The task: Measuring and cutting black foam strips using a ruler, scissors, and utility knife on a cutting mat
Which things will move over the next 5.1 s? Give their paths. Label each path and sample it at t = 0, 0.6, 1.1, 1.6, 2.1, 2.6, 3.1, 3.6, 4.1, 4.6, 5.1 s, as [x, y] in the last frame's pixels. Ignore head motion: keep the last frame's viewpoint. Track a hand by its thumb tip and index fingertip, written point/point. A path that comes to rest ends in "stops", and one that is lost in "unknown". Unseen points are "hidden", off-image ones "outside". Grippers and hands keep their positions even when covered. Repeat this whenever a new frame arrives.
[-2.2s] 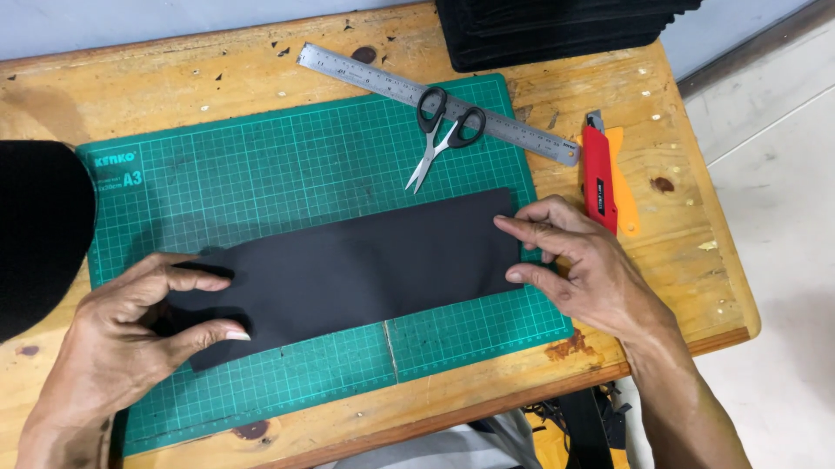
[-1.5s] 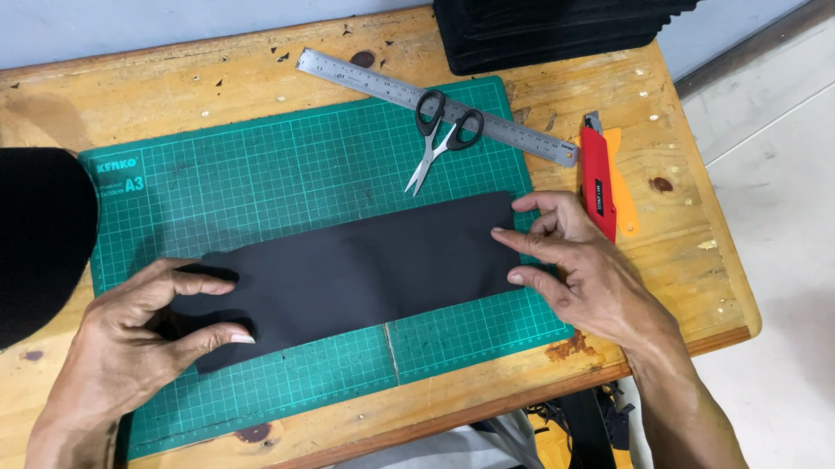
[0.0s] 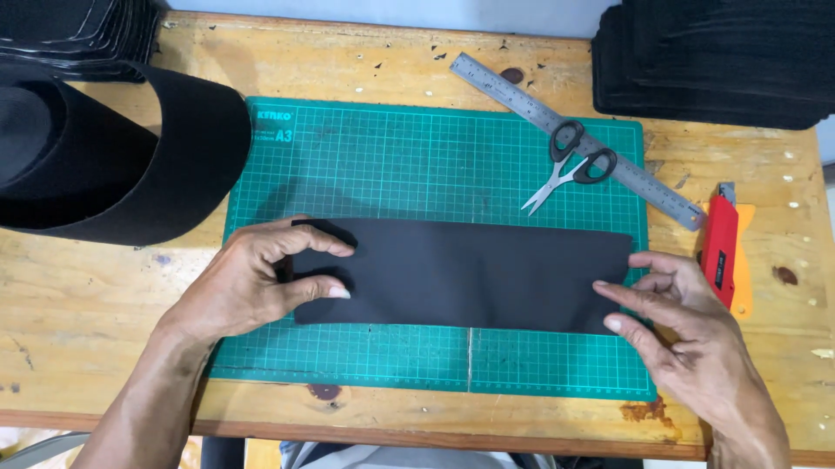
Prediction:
black foam strip: [463, 275] [467, 267] [430, 296] [478, 241] [476, 274] [455, 276] [452, 274] [454, 275] [450, 273] [448, 275] [459, 275]
left hand: [346, 294]/[353, 257] [372, 272]/[380, 199] [461, 229]/[466, 137] [404, 120]/[385, 120] [329, 235]/[341, 231] [320, 283]/[320, 269] [319, 293]/[315, 260] [322, 295]/[319, 268] [320, 295]/[320, 255] [320, 295]/[318, 256] [324, 295]/[326, 268]
right hand: [615, 319]/[604, 284] [606, 240]/[605, 215] [512, 155]/[476, 154] [485, 274]/[498, 162] [634, 277]/[624, 276] [617, 320]/[607, 306] [620, 307]/[616, 294] [618, 318]/[618, 283] [601, 317]/[617, 259] [597, 316]/[610, 261] [598, 315]/[606, 265]

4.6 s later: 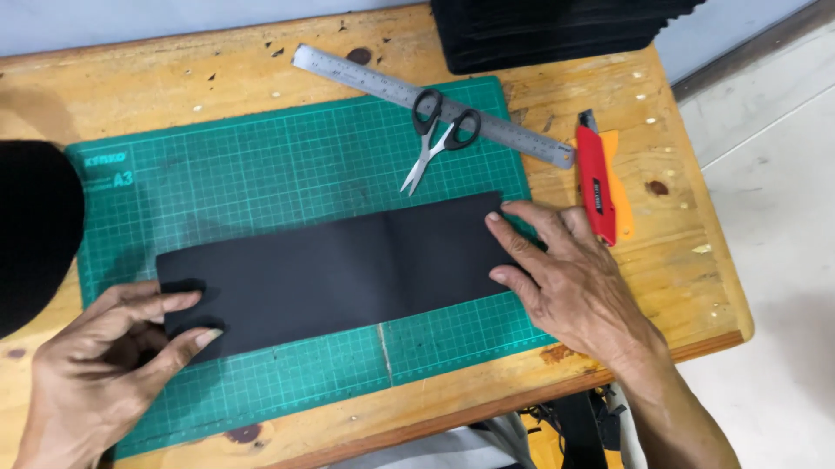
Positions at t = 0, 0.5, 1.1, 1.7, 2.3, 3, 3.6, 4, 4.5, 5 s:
black foam strip: [337, 276] [346, 273] [352, 270] [344, 276] stops
left hand: [208, 335]/[193, 296] [210, 335]/[203, 306] [208, 335]/[217, 297] [423, 297]/[420, 270] [423, 295]/[454, 261] [461, 294]/[472, 261] [471, 307]/[495, 240] [473, 307]/[496, 241] [473, 305]/[497, 241] [464, 306]/[487, 245]
right hand: [493, 274]/[490, 218] [493, 273]/[487, 224] [495, 277]/[485, 223] [495, 274]/[489, 226] [523, 268]/[500, 227] [530, 274]/[505, 227] [512, 269]/[501, 225] [514, 272]/[502, 227] [510, 271]/[500, 235] [503, 281]/[498, 236]

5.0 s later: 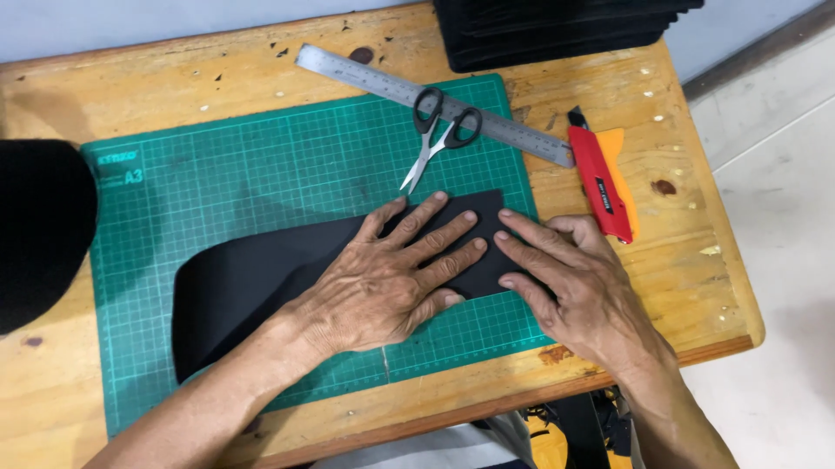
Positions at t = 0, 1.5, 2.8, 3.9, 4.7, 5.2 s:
steel ruler: [436, 106] [436, 106] [436, 106] [436, 106] [445, 106] [403, 153]
left hand: [458, 304]/[483, 243] [294, 322]/[327, 275] [239, 333]/[249, 295] [241, 324]/[245, 299] [235, 318]/[251, 296] [234, 317]/[248, 295]
right hand: [499, 279]/[495, 234] [498, 282]/[494, 239] [500, 282]/[497, 240] [539, 254]/[538, 225] [514, 140]/[509, 126] [421, 199]/[414, 156]

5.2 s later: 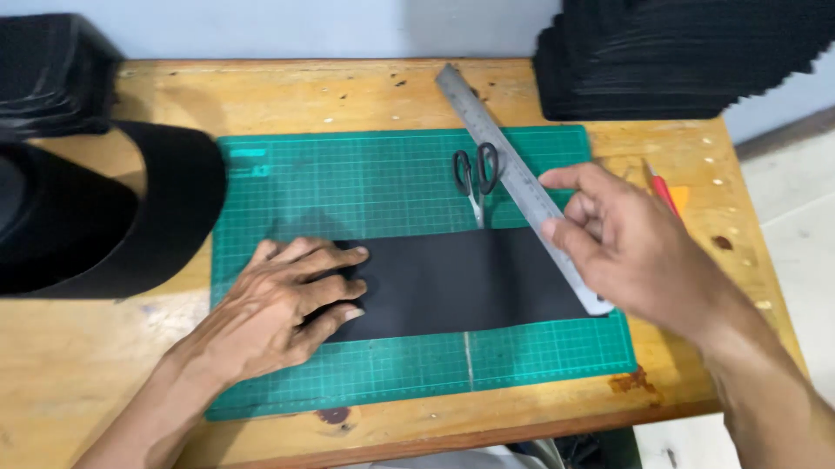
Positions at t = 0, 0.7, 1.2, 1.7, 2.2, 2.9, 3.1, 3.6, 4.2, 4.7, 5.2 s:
steel ruler: [522, 186] [379, 250] [381, 259] [378, 256] [366, 250] [348, 253] [346, 254] [341, 256] [338, 262] stops
left hand: [353, 312]/[362, 295] [353, 314]/[362, 296] [354, 311]/[362, 292] [408, 329]/[387, 256] [364, 316]/[363, 263] [345, 331]/[350, 272] [345, 333]/[348, 272] [344, 336]/[346, 276] [346, 345]/[342, 289] [342, 323]/[343, 286] [340, 325]/[341, 288]
right hand: [548, 227]/[535, 190] [390, 343]/[398, 295] [501, 308]/[487, 279] [527, 304]/[539, 267] [558, 298]/[553, 266] stops

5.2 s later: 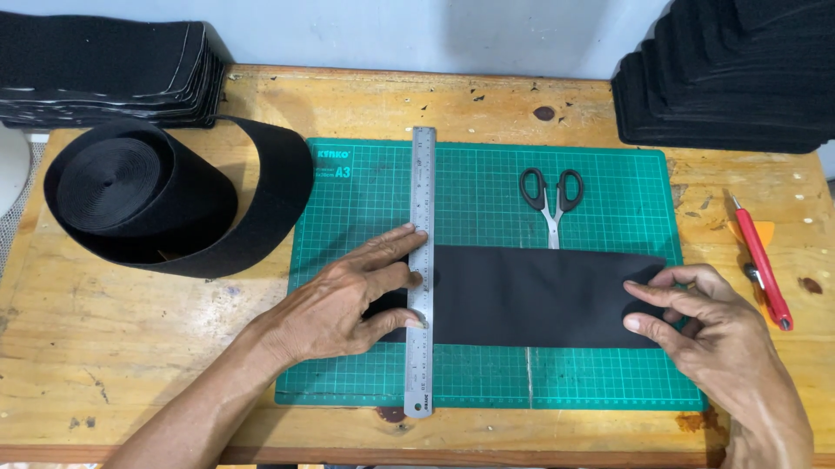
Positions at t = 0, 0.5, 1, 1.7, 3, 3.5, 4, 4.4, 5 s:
red utility knife: [761, 264] [761, 264] [761, 264] [761, 264] [761, 264] [761, 264] [761, 264] [762, 261] outside
left hand: [417, 323]/[417, 288] [420, 324]/[420, 287] [421, 335]/[417, 287] [422, 350]/[418, 287] [421, 351]/[410, 294] [416, 363]/[413, 292] [420, 345]/[422, 289] stops
right hand: [631, 322]/[628, 283] [631, 322]/[627, 285] [633, 323]/[631, 284] [633, 323]/[633, 281] [632, 323]/[633, 283] [631, 325]/[632, 281] [632, 321]/[627, 287] [784, 271]/[801, 239] outside

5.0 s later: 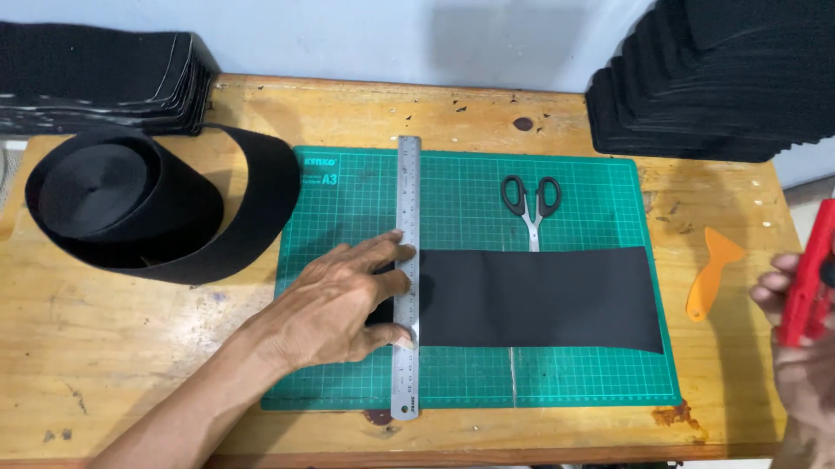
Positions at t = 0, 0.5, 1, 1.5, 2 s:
red utility knife: [809, 271] [703, 330] [554, 300] [471, 298] [446, 310]
right hand: [823, 303]/[796, 261] [754, 348]/[713, 307] [544, 303]/[543, 277] [442, 299]/[445, 258] [422, 307]/[425, 270]

